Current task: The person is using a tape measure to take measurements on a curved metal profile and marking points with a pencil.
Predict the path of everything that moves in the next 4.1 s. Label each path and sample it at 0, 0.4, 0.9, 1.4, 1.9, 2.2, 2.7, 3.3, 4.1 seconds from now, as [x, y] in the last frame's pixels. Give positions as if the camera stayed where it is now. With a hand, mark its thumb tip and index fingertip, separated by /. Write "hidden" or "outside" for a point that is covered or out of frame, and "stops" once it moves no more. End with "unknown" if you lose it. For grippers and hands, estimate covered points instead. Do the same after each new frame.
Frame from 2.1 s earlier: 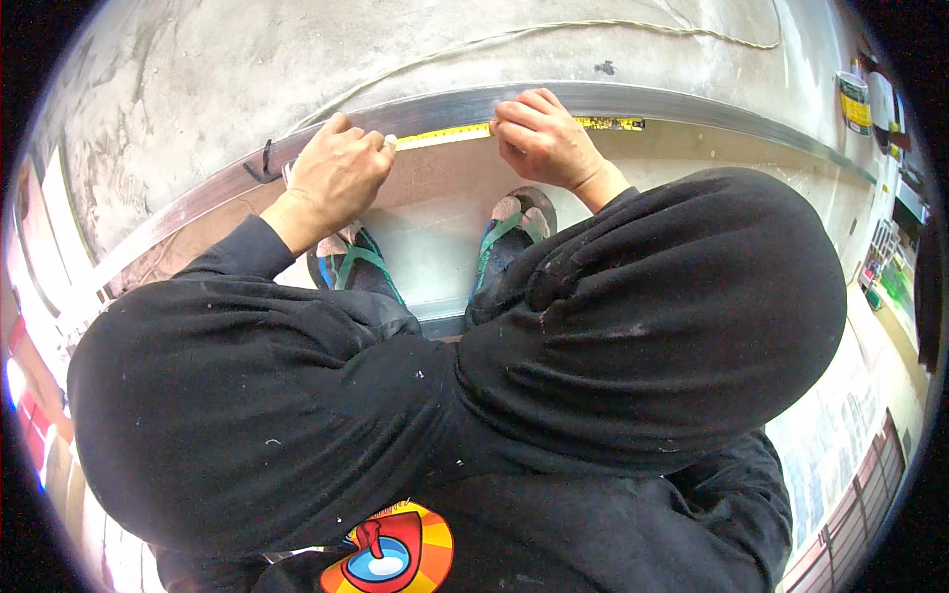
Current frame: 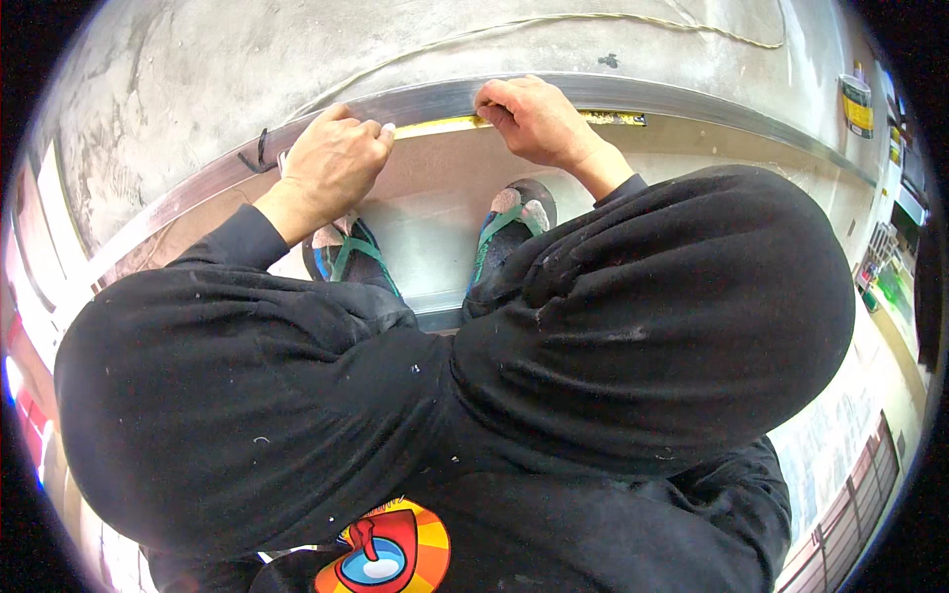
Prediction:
short orange pencil: hidden hidden [514, 64] [498, 99] [496, 100] [524, 78] hidden hidden hidden
right hand: [490, 110]/[487, 107] [491, 109]/[487, 108] [502, 74]/[499, 69] [486, 108]/[482, 103] [484, 108]/[481, 103] [504, 85]/[504, 78] [512, 121]/[512, 107] [519, 121]/[515, 117] [495, 106]/[490, 99]

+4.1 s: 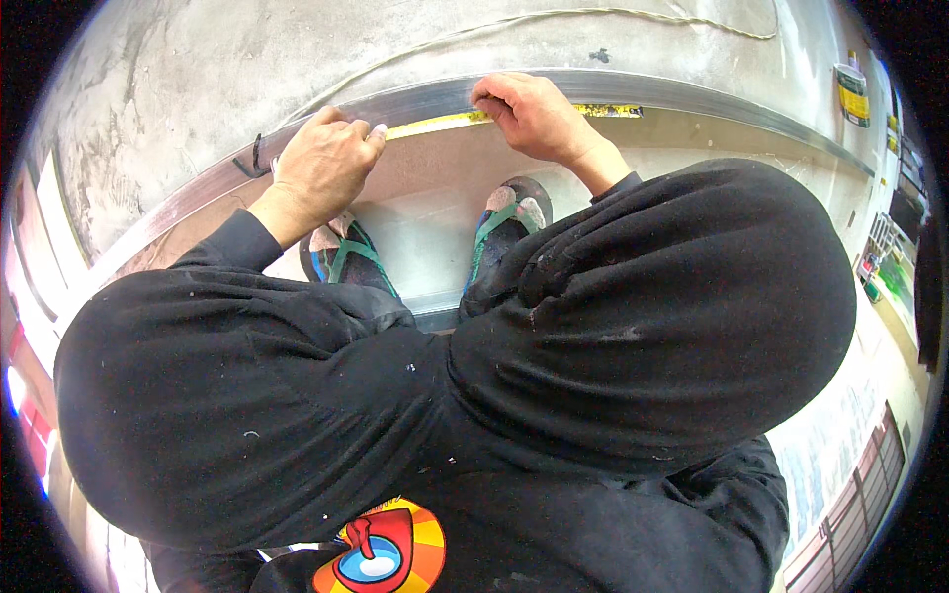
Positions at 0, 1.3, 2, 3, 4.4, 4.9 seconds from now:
right hand: [486, 104]/[481, 98] [495, 101]/[487, 95] [492, 100]/[482, 94] [499, 100]/[493, 96] [508, 86]/[504, 77] [518, 98]/[510, 92]

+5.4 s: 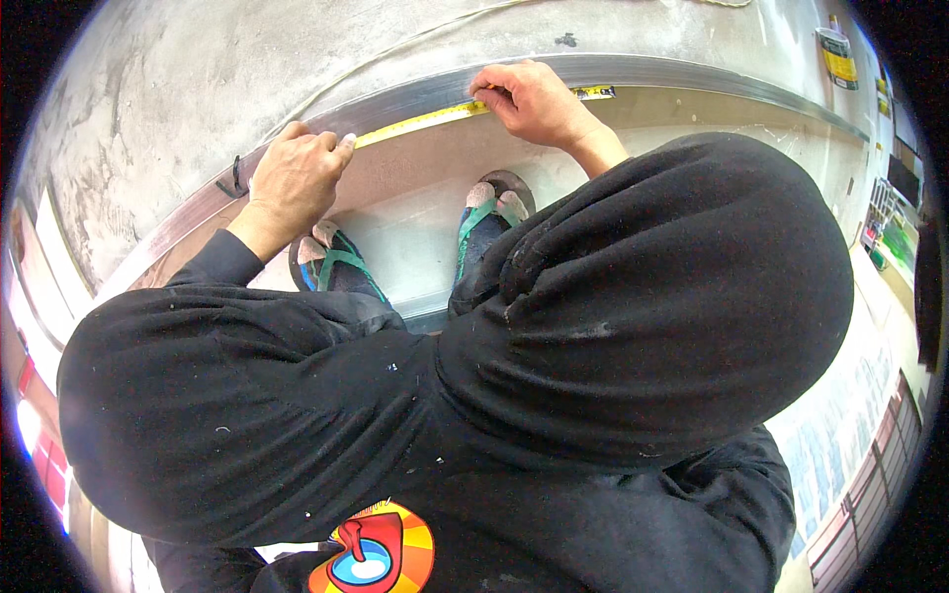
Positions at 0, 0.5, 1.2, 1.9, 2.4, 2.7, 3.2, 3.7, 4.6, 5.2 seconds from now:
right hand: [482, 96]/[476, 90] [486, 74]/[481, 66] [491, 93]/[484, 88] [500, 89]/[495, 83] unknown

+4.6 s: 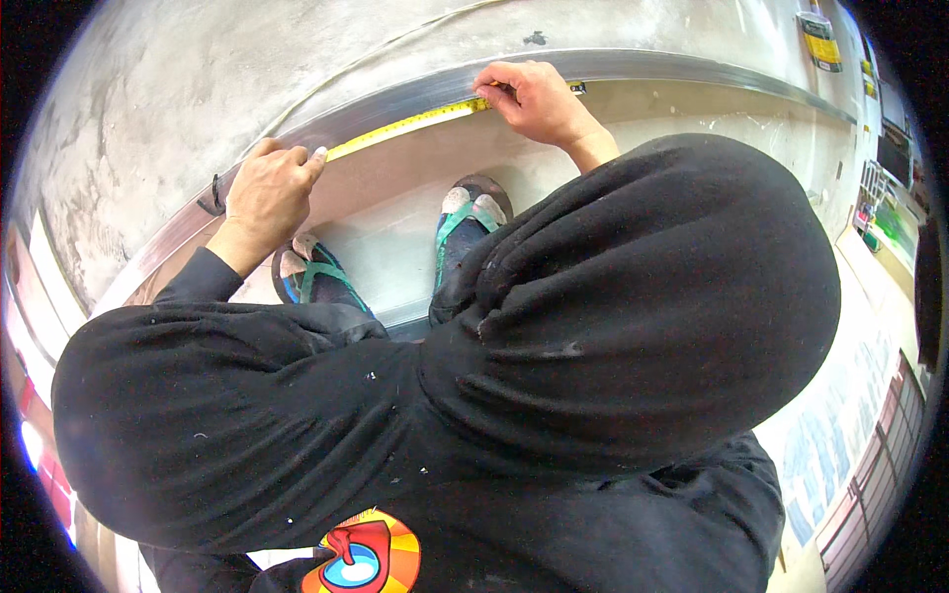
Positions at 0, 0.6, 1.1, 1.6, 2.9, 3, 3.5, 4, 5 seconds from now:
short orange pencil: [494, 85] [493, 87] [498, 85] [503, 84] [509, 84] [509, 84] [513, 83] [517, 81] [526, 77]
right hand: [483, 91]/[479, 85] [482, 92]/[476, 87] [488, 70]/[485, 64] [489, 90]/[486, 86] [494, 87]/[492, 83] [494, 88]/[492, 83] [500, 65]/[496, 59] [504, 86]/[502, 82] [511, 78]/[509, 74]

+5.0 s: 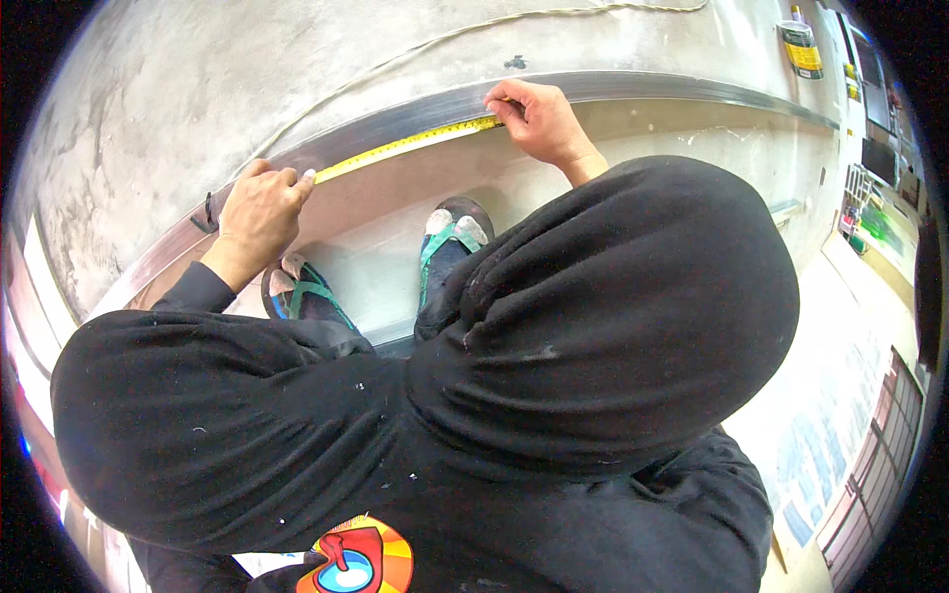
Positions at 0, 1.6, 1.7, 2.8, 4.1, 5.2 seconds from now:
short orange pencil: [506, 101] hidden hidden hidden [532, 95] [513, 103]
right hand: [491, 102]/[489, 98] [498, 106]/[498, 101] [498, 106]/[497, 101] [510, 82]/[507, 78] [518, 99]/[516, 93] [510, 104]/[506, 100]

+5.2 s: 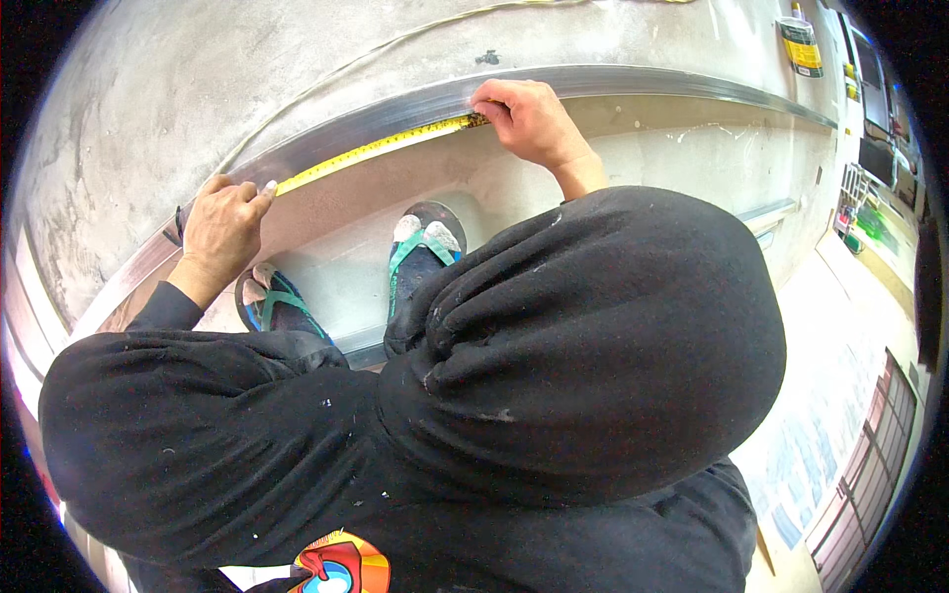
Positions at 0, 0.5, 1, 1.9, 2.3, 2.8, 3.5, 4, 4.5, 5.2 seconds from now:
short orange pencil: [483, 102] [555, 78] [525, 104] [502, 96] [508, 94] stops
right hand: [480, 103]/[476, 99] [550, 82]/[544, 68] [519, 106]/[512, 99] [494, 108]/[488, 97] [500, 101]/[494, 92] [501, 101]/[498, 93] [499, 96]/[495, 89] stops

